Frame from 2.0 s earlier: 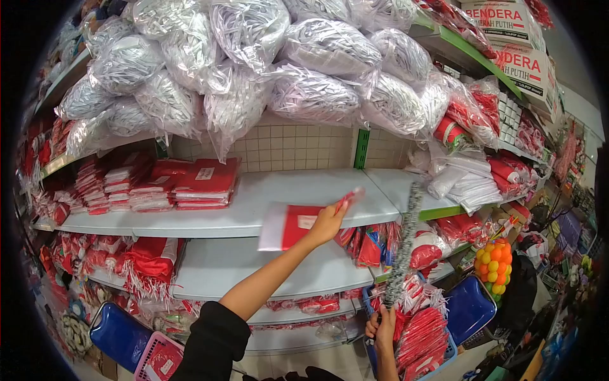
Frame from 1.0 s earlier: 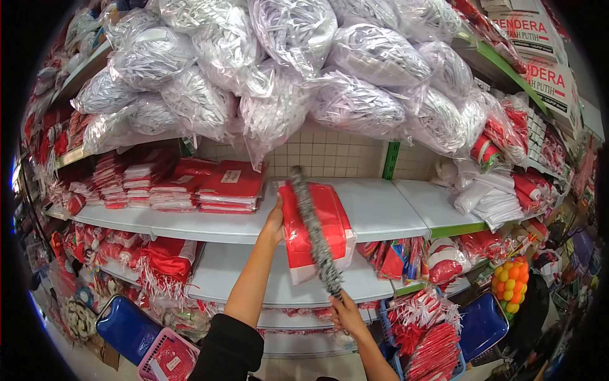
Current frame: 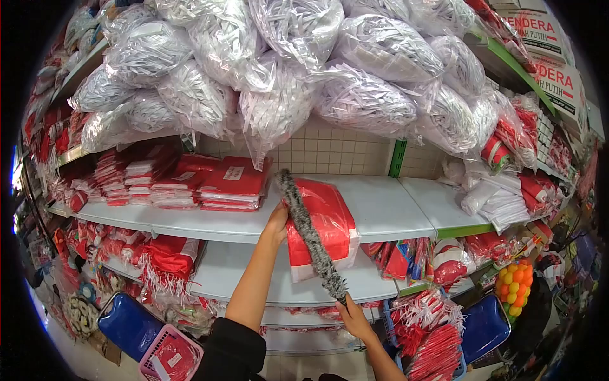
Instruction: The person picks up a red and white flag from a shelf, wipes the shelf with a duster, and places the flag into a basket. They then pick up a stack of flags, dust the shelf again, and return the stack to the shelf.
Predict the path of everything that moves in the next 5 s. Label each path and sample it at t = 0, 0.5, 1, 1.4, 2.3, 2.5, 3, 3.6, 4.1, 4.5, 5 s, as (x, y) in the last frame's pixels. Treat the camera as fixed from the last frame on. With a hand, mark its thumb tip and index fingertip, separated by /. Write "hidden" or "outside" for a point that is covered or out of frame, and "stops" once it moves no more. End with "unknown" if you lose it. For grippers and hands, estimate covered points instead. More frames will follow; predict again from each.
grey fluffy duster: (314, 244) (341, 233) (340, 241) (325, 244) (365, 204) stops
packaged red and white flag: (321, 229) (315, 209) (315, 218) (318, 218) (322, 226) (320, 225) (302, 216) (256, 181) (232, 175) stops
left hand: (295, 202)/(298, 197) (280, 186)/(286, 181) (281, 190)/(287, 186) (282, 191)/(287, 186) (293, 192)/(297, 190) (293, 185)/(306, 186) (253, 174)/(255, 155) (210, 208)/(206, 184) (204, 192)/(199, 182) (212, 191)/(211, 184) (216, 202)/(215, 183)
right hand: (339, 303)/(342, 295) (351, 296)/(355, 289) (351, 303)/(355, 296) (351, 302)/(358, 288) (373, 230)/(383, 224) (346, 208)/(363, 188) (332, 187)/(329, 177) (283, 154)/(279, 151) (234, 186)/(241, 181) (236, 185)/(242, 182) (226, 205)/(231, 188)

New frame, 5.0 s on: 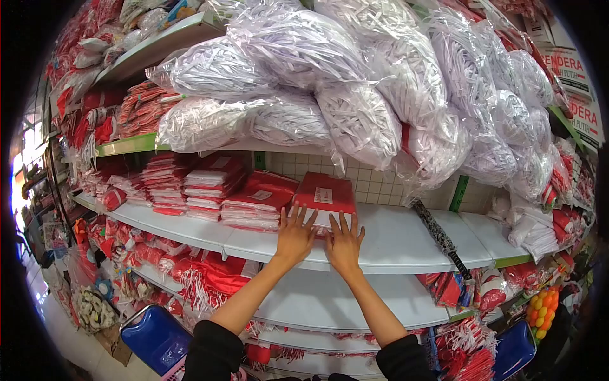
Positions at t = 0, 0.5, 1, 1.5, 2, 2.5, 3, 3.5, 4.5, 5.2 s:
grey fluffy duster: (442, 238) (442, 238) (442, 238) (442, 238) (442, 238) (442, 238) (442, 238) (442, 238) (442, 238) (474, 233)
packaged red and white flag: (208, 380) (208, 380) (208, 380) (208, 380) (200, 378) (205, 380) (188, 357) (218, 358) (409, 299) (413, 260)
left hand: (316, 229)/(316, 210) (313, 297)/(303, 275) outside outside outside outside outside/(183, 380) (177, 342)/(180, 334) (391, 277)/(390, 267) (404, 238)/(401, 225)
right hand: (327, 233)/(333, 216) (322, 309)/(318, 296) outside outside (228, 374)/(226, 366) (230, 378)/(233, 375) (211, 352)/(206, 341) (275, 353)/(249, 356) (461, 320)/(452, 310) (479, 265)/(485, 255)

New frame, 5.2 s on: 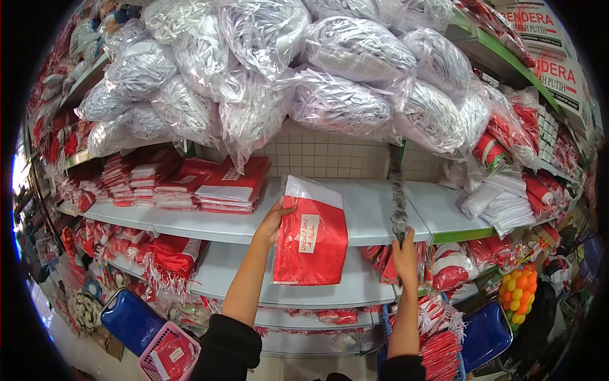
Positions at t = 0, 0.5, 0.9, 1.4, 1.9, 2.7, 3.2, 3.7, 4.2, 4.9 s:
grey fluffy duster: (398, 202) (323, 247) (301, 250) (295, 248) (317, 245) (322, 240) (343, 241) (328, 250) (384, 227) (348, 233)
packaged red and white flag: (312, 232) (309, 237) (308, 235) (308, 233) (306, 234) (307, 229) (300, 226) (306, 227) (318, 258) (315, 277)
left hand: (294, 208)/(296, 196) (274, 196)/(292, 199) (261, 192)/(291, 194) (272, 186)/(294, 199) (288, 198)/(299, 205) (276, 199)/(284, 198) (273, 201)/(281, 197) (273, 200)/(282, 199) (297, 220)/(308, 222) (312, 237)/(338, 253)
right hand: (394, 240)/(407, 228) (323, 290)/(329, 280) (314, 301)/(319, 285) (304, 292)/(305, 279) (309, 285)/(310, 279) (323, 294)/(335, 284) (313, 294)/(322, 289) (331, 299)/(339, 293) (349, 285)/(355, 280) (316, 273)/(324, 273)

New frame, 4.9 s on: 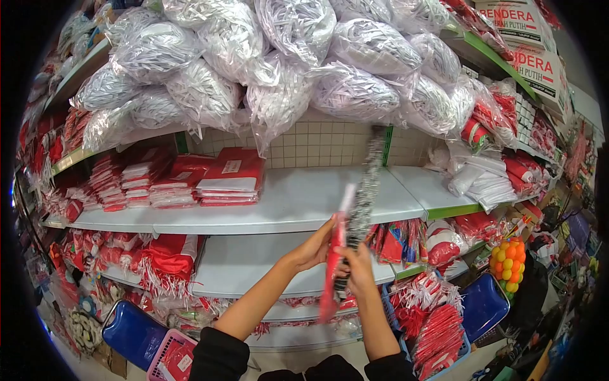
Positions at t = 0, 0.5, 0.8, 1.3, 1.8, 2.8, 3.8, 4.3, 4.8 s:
grey fluffy duster: (361, 210) (327, 226) (322, 232) (330, 209) (331, 246) (355, 223) (349, 192) stops
packaged red and white flag: (336, 253) (305, 204) (309, 209) (310, 211) (310, 214) (309, 215) (295, 201) (274, 199) (228, 169)
left hand: (331, 215)/(353, 230) (281, 168)/(301, 174) (279, 172)/(303, 176) (290, 182)/(297, 184) (286, 181)/(300, 186) (283, 179)/(298, 183) (238, 172)/(288, 166) (217, 215)/(228, 214) (206, 186)/(202, 184)
right hand: (339, 248)/(346, 247) (332, 269)/(326, 281) (332, 271)/(325, 286) (331, 229)/(322, 244) (304, 289)/(301, 297) (340, 268)/(342, 270) (288, 193)/(296, 176) (300, 175)/(287, 171) (246, 159)/(252, 149)

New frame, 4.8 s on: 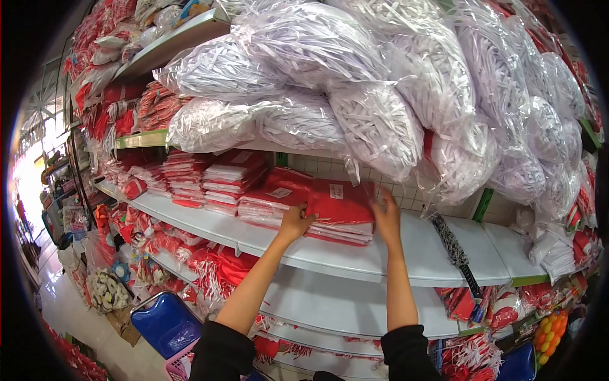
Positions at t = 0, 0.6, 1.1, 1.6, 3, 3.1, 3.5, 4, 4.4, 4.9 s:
packaged red and white flag: (211, 365) (211, 365) (211, 365) (211, 365) (205, 368) (205, 368) (191, 366) (177, 364) (182, 360) (216, 336)
left hand: (318, 217)/(312, 213) (314, 211)/(307, 196) (316, 225)/(316, 207) (239, 378)/(224, 363) outside outside (190, 375)/(192, 373) (168, 361)/(179, 356) (158, 355)/(174, 350) (157, 332)/(182, 334)
right hand: (373, 199)/(379, 189) (343, 231)/(345, 219) (338, 239)/(341, 222) (271, 374)/(272, 367) (234, 379)/(230, 372) (233, 378)/(228, 373) (193, 360)/(195, 360) (164, 364)/(160, 364) (195, 320)/(193, 318) (263, 323)/(263, 317)

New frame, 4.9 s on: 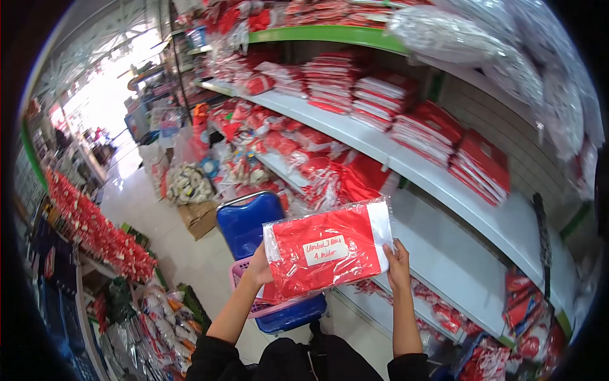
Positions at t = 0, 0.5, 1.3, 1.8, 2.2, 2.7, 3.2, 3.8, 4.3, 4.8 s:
grey fluffy duster: (544, 248) (544, 248) (546, 248) (530, 271) (528, 282) (520, 271) (513, 276) (527, 280) (489, 251) (517, 296)
packaged red and white flag: (327, 249) (433, 271) (531, 248) (539, 263) (541, 264) (537, 264) (536, 263) (534, 260) (528, 252) (532, 257)
left hand: (264, 232)/(292, 239) (378, 255)/(379, 244) (512, 213)/(510, 206) (525, 219)/(524, 217) (526, 218)/(526, 215) (521, 214)/(519, 211) (520, 210)/(521, 209) (517, 209)/(517, 206) (502, 203)/(505, 201) (515, 208)/(516, 208)
right hand: (385, 247)/(385, 241) (474, 284)/(473, 279) (549, 274)/(556, 270) (525, 322)/(529, 318) (515, 330)/(519, 326) (509, 313)/(511, 309) (502, 326)/(502, 321) (501, 314)/(503, 312) (476, 313)/(482, 307) (484, 329)/(493, 324)

